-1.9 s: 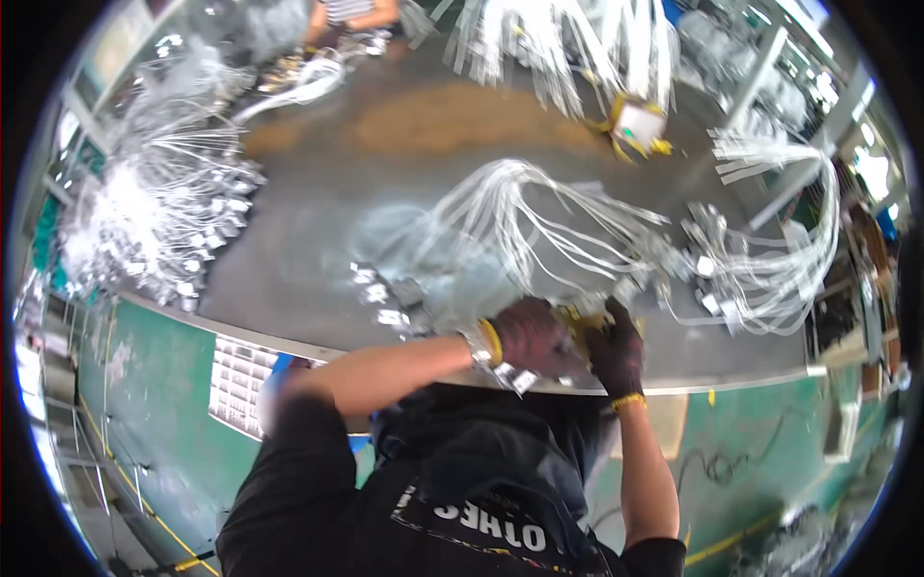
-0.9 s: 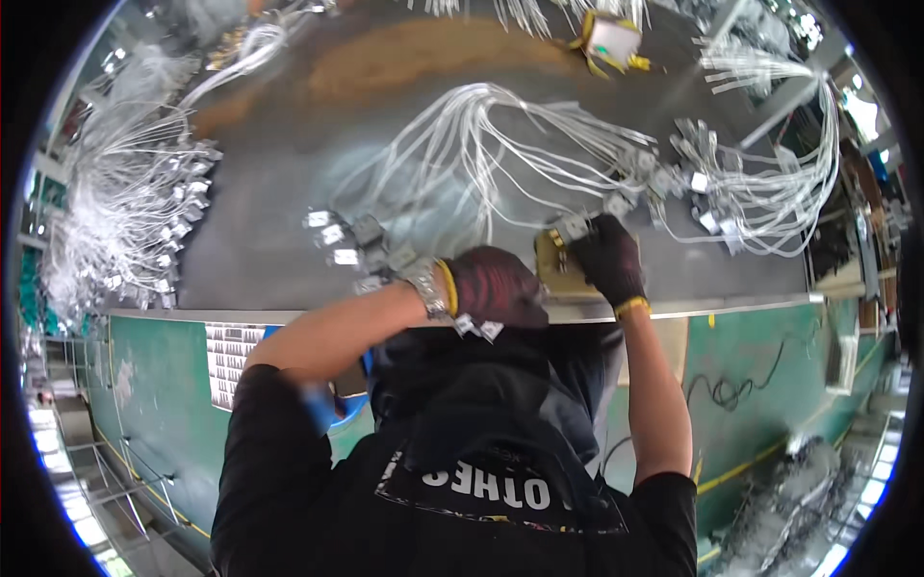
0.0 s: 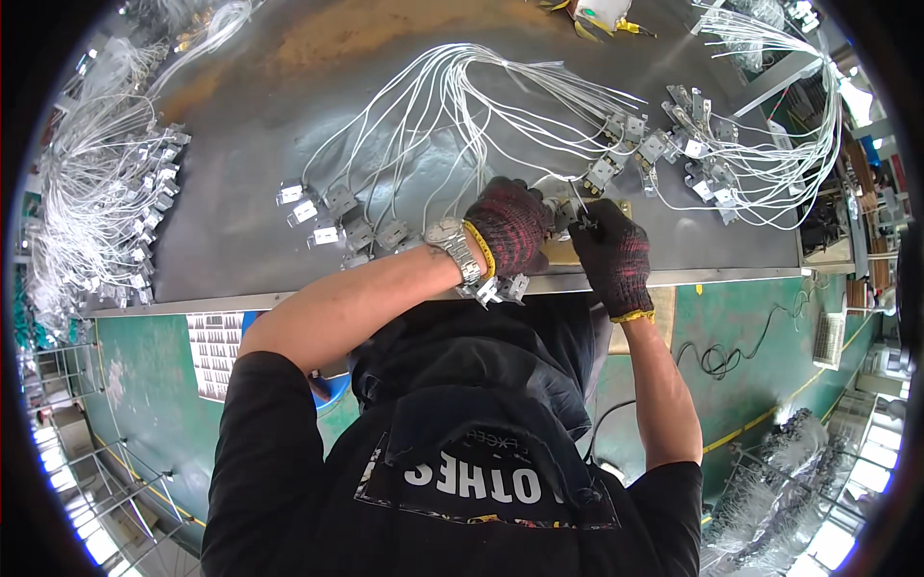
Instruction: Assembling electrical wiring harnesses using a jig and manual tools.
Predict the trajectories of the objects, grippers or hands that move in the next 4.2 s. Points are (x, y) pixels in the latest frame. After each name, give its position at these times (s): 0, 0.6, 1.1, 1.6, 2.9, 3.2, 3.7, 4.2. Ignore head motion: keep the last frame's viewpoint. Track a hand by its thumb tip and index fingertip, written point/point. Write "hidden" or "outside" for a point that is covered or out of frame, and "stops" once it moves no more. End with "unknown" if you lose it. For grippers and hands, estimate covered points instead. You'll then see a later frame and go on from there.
small metal hand tool: (579, 203) (563, 235) hidden hidden hidden hidden hidden hidden
metal bracket socket on white wire: (563, 215) (559, 214) (579, 205) (578, 210) (581, 218) (576, 225) (575, 226) (583, 219)
left hand: (541, 265)/(529, 229) (554, 250)/(559, 214) (569, 256)/(565, 220) (568, 239)/(565, 223) (567, 245)/(566, 229) (567, 245)/(561, 229) (559, 237)/(558, 224) (569, 236)/(572, 224)
right hand: (574, 229)/(583, 218) (573, 253)/(572, 239) (575, 252)/(575, 233) (580, 259)/(581, 232) (604, 274)/(601, 248) (600, 276)/(594, 250) (601, 264)/(592, 243) (604, 260)/(598, 242)

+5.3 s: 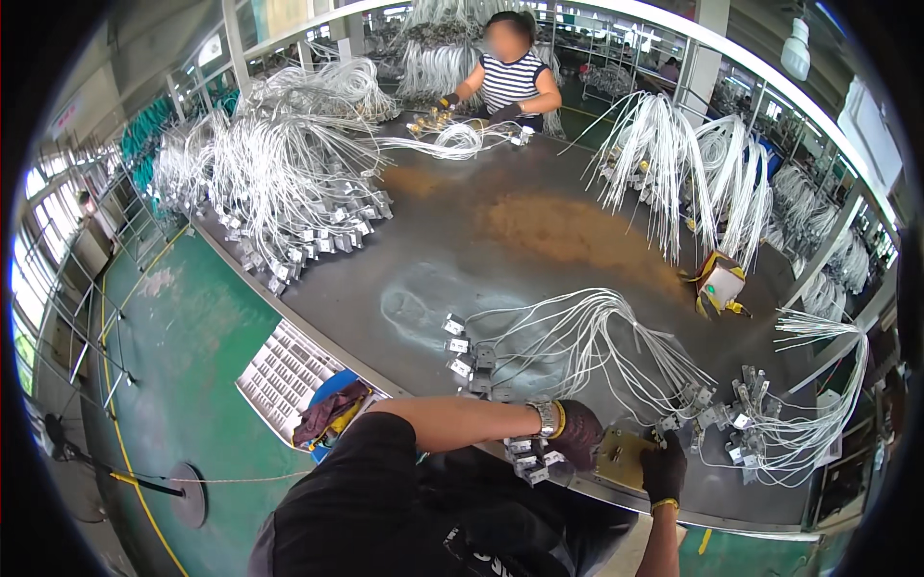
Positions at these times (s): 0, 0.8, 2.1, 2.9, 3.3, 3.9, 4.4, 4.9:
small metal hand tool: hidden (657, 421) (659, 447) (648, 461) (648, 450) (655, 451) (650, 455) (642, 458)
metal bracket socket on white wire: (661, 430) (644, 418) (635, 434) (636, 446) (627, 443) stops
left hand: (587, 467)/(577, 446) (609, 458)/(608, 426) (607, 459)/(608, 443) (613, 464)/(614, 449) (612, 445)/(617, 427) (603, 463)/(626, 437) (609, 469)/(627, 440) (615, 456)/(626, 437)
right hand: (646, 453)/(663, 432) (639, 430)/(660, 419) (635, 455)/(642, 454) (627, 465)/(631, 463) (622, 458)/(626, 459) (631, 459)/(635, 458) (626, 462)/(631, 461) (621, 466)/(628, 463)

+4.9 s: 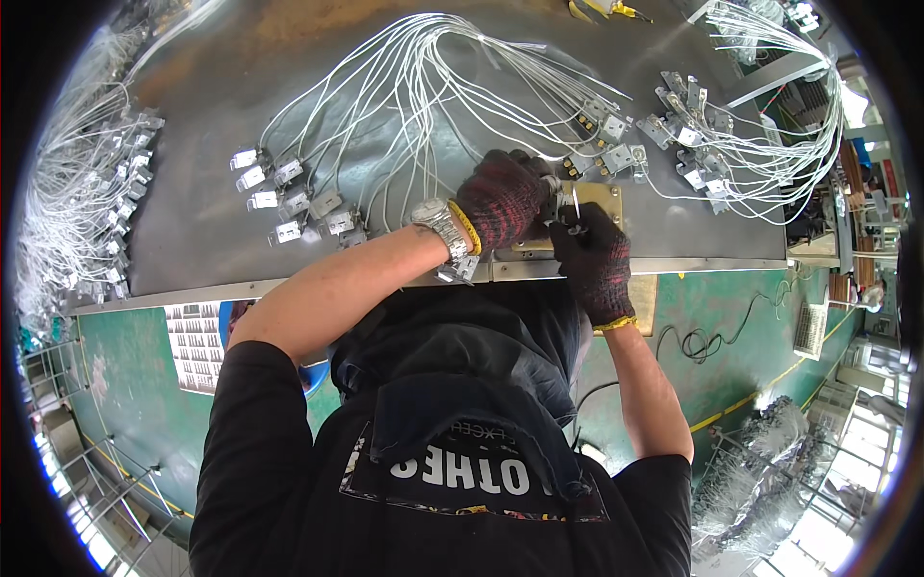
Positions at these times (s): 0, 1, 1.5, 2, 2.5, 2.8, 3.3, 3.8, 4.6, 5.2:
metal bracket socket on white wire: (550, 198) (567, 204) (567, 198) (572, 195) (576, 196) (577, 193) (577, 194) (576, 194) (569, 198) (571, 214)
left hand: (541, 215)/(544, 185) (562, 231)/(550, 204) (556, 231)/(557, 197) (560, 227)/(561, 205) (562, 223)/(564, 205) (563, 224)/(564, 208) (564, 220)/(568, 207) (560, 223)/(567, 207) (555, 213)/(553, 198) (558, 232)/(555, 209)
right hand: (553, 229)/(561, 221) (570, 243)/(569, 221) (595, 249)/(593, 229) (596, 250)/(592, 230) (596, 244)/(592, 226) (597, 247)/(593, 227) (600, 242)/(595, 222) (599, 249)/(594, 228) (590, 243)/(585, 215) (595, 255)/(591, 225)

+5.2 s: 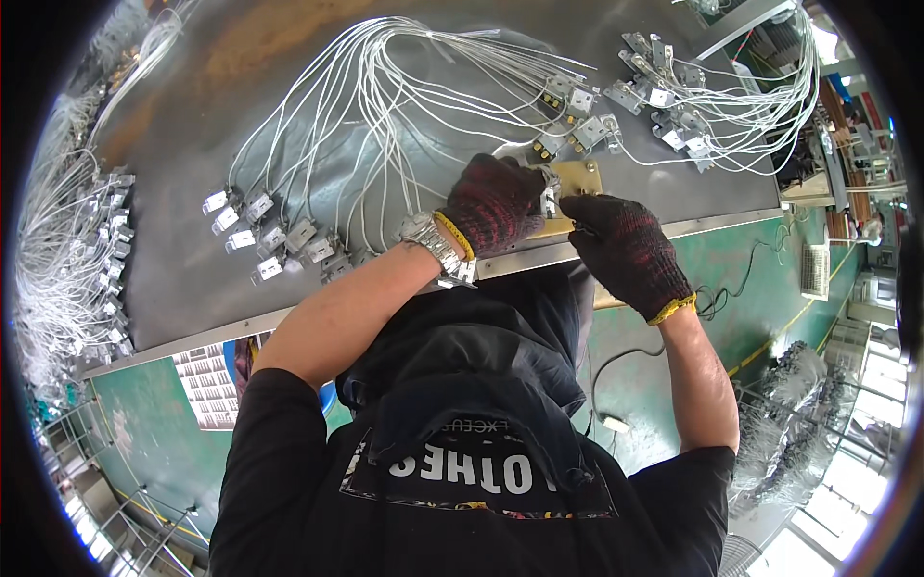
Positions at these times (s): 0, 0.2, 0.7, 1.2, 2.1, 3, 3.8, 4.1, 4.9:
metal bracket socket on white wire: (549, 193) (547, 192) (549, 195) (549, 189) (507, 206) hidden hidden hidden hidden
metal bracket socket on white wire: (546, 146) (546, 146) (546, 146) (546, 146) (546, 146) (487, 194) (482, 199) (482, 195) (524, 184)
left hand: (538, 214)/(531, 191) (539, 220)/(533, 189) (536, 217)/(530, 194) (538, 216)/(532, 190) (527, 247)/(503, 214) (495, 236)/(477, 226) (492, 238)/(473, 224) (491, 235)/(476, 217) (497, 213)/(494, 182)
right hand: (578, 233)/(570, 202) (578, 233)/(570, 203) (580, 237)/(569, 206) (575, 225)/(566, 198) (572, 200)/(581, 166) (570, 166)/(573, 145) (583, 148)/(596, 121) (588, 142)/(601, 120) (542, 200)/(545, 191)

